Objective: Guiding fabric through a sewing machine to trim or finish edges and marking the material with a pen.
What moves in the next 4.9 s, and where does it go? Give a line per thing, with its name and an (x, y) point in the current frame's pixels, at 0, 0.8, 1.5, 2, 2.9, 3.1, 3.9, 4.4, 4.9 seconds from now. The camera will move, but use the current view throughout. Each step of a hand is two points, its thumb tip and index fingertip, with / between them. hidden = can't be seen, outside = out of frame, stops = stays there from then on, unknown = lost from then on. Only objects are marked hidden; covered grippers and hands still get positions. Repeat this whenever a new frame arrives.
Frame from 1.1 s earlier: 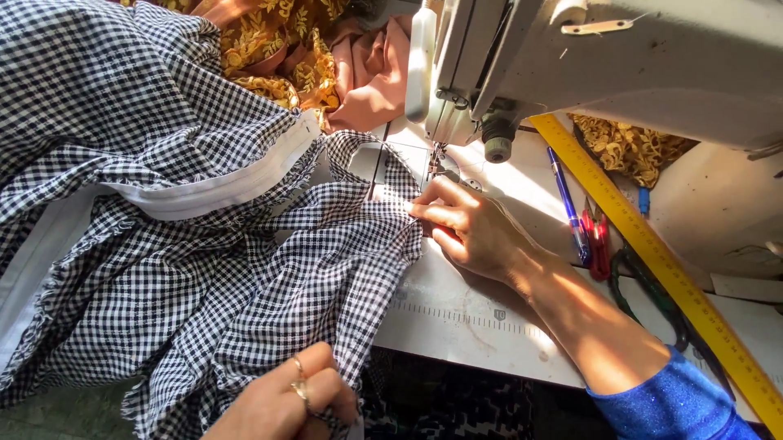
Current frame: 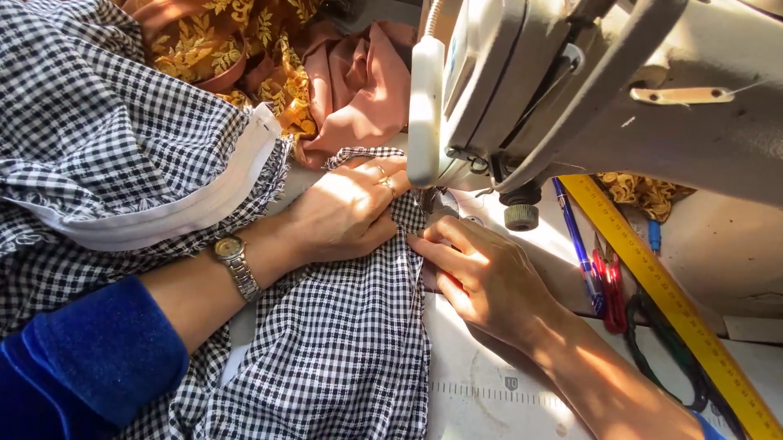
black-and-white checked garment: (321, 299) (331, 290) (357, 306) (341, 306) (354, 306) stops
left hand: (387, 210)/(414, 181) (393, 200)/(398, 193) (318, 299)/(354, 248) (369, 208)/(383, 186) (397, 248)/(408, 228) (394, 243)/(414, 225) (391, 245)/(413, 226) (394, 252)/(410, 228) (391, 253)/(413, 224)
right hand: (433, 263)/(414, 250) (436, 256)/(419, 232) (441, 252)/(418, 230) (450, 252)/(420, 223) (444, 251)/(416, 218) (439, 250)/(414, 218) (437, 253)/(421, 224) (480, 227)/(471, 224) (466, 243)/(440, 221)

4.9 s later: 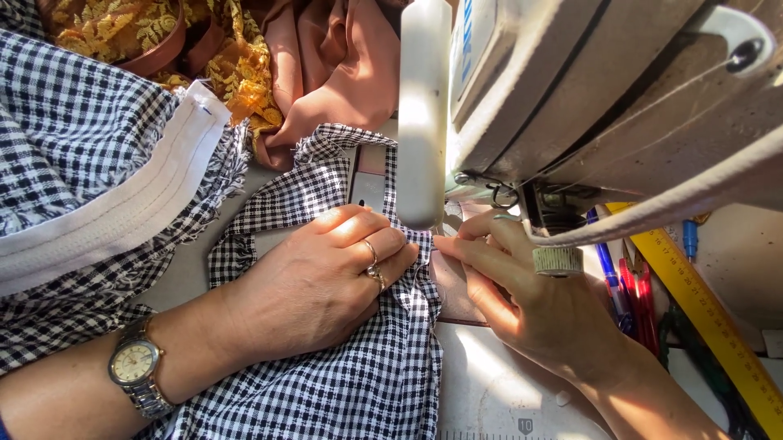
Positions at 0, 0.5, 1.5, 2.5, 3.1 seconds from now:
right hand: (477, 271)/(444, 245) (468, 282)/(432, 251) (443, 282)/(424, 252) (461, 269)/(442, 241) (460, 273)/(432, 242)

